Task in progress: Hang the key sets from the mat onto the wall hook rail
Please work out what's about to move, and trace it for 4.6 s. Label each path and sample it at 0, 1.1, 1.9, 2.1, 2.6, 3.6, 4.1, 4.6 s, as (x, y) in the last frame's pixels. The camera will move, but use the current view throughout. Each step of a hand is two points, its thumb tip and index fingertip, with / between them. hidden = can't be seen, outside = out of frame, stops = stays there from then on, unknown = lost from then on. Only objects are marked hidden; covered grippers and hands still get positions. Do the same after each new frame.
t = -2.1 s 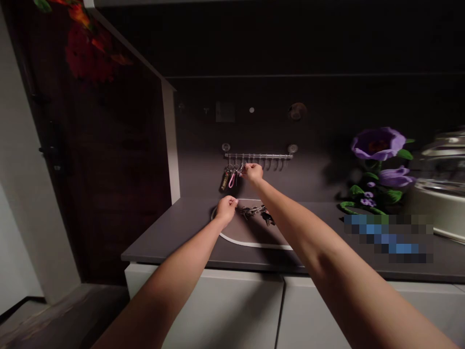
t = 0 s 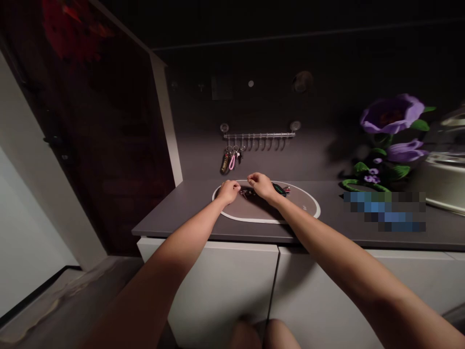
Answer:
ring of silver keys: hidden (244, 194) (244, 194) (244, 194) (241, 188) (242, 186) (248, 178) (251, 154)
left hand: (239, 187)/(241, 189) (241, 195)/(240, 195) (241, 198)/(240, 200) (239, 194)/(239, 195) (241, 182)/(239, 180) (243, 179)/(240, 176) (242, 176)/(241, 179) (242, 183)/(242, 186)
right hand: (250, 180)/(247, 180) (253, 188)/(248, 187) (252, 187)/(248, 187) (251, 187)/(247, 187) (244, 184)/(241, 183) (244, 181)/(245, 183) (249, 172)/(250, 177) (250, 146)/(252, 147)

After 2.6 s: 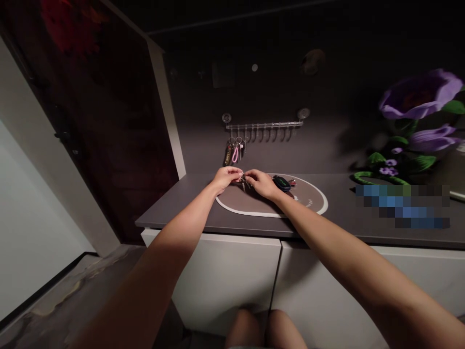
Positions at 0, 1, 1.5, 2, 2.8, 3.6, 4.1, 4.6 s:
ring of silver keys: (243, 181) (245, 179) (251, 170) (254, 145) (251, 147) stops
left hand: (243, 175)/(242, 173) (246, 171)/(243, 169) (245, 169)/(243, 172) (245, 176)/(245, 179) (245, 176)/(244, 179) (244, 180)/(242, 178) (249, 182)/(250, 178) (248, 180)/(249, 181)
right hand: (247, 177)/(244, 176) (247, 174)/(247, 175) (252, 164)/(253, 169) (254, 137)/(256, 139) (254, 141)/(254, 141) (257, 158)/(256, 156) (259, 176)/(254, 175) (258, 180)/(254, 180)

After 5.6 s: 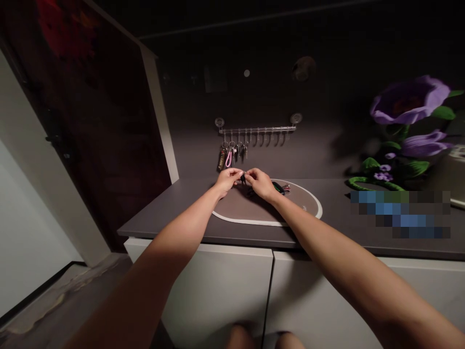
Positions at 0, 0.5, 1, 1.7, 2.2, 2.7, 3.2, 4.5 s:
black-headed key set: (243, 178) (245, 177) (248, 173) (254, 147) (251, 151) stops
left hand: (245, 172)/(243, 173) (245, 170)/(244, 171) (244, 169)/(244, 172) (246, 178)/(246, 184) (245, 178)/(246, 183) (244, 181)/(245, 183) (247, 184)/(246, 182) (256, 168)/(255, 169)
right hand: (246, 176)/(245, 176) (248, 173)/(247, 175) (252, 169)/(250, 172) (257, 140)/(255, 141) (255, 144)/(253, 144) (256, 148)/(254, 148) (262, 166)/(260, 168) (259, 172)/(257, 172)

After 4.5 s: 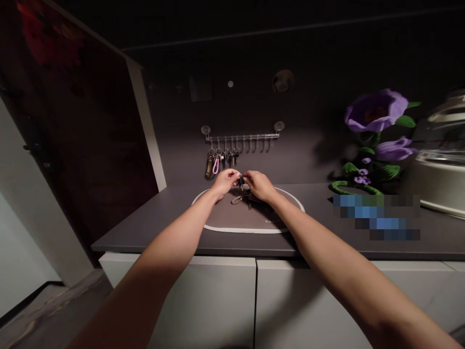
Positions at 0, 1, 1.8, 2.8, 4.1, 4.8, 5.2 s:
black-headed key set: (241, 181) (247, 170) (244, 154) (245, 156) stops
left hand: (241, 174)/(240, 176) (237, 172)/(240, 178) (238, 176)/(240, 182) (241, 180)/(243, 184) (250, 200)/(249, 200) (254, 212)/(246, 206) (249, 208)/(243, 208)
right hand: (244, 178)/(242, 179) (250, 165)/(250, 168) (246, 147)/(245, 148) (248, 154)/(247, 154) (262, 177)/(261, 180) (265, 181)/(263, 183) (265, 180)/(263, 183)

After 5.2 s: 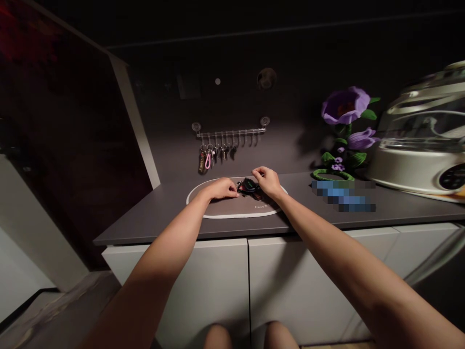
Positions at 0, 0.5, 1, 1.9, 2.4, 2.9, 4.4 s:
car key with dark fob: (248, 185) (242, 183) (238, 178) (235, 172) (242, 172) (242, 171) (247, 151)
left hand: (240, 197)/(235, 197) (233, 177)/(232, 184) (229, 166)/(229, 173) (225, 161)/(225, 164) (231, 162)/(232, 165) (229, 161)/(230, 164) (230, 170)/(232, 174)
right hand: (254, 171)/(252, 173) (253, 170)/(252, 173) (252, 171)/(250, 173) (242, 175)/(240, 173) (243, 173)/(243, 173) (246, 171)/(245, 171) (245, 136)/(245, 141)

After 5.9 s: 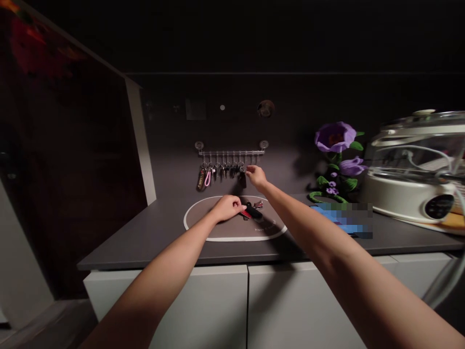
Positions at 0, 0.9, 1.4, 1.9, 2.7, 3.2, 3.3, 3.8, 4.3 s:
metal keys on a clip ring: hidden hidden hidden (237, 205) (236, 200) (236, 199) (236, 199) (238, 198) (240, 194)
left hand: (246, 208)/(240, 211) (244, 218)/(237, 218) (238, 208)/(237, 213) (231, 196)/(232, 203) (222, 184)/(224, 186) (226, 184)/(226, 186) (227, 184)/(226, 186) (226, 183)/(226, 185) (221, 185)/(223, 186)
right hand: (246, 173)/(245, 168) (255, 194)/(252, 190) (252, 196)/(247, 193) (251, 195)/(245, 194) (243, 198)/(241, 198) (237, 201)/(239, 200) (238, 200)/(239, 199) (242, 198)/(239, 197) (247, 190)/(245, 191)

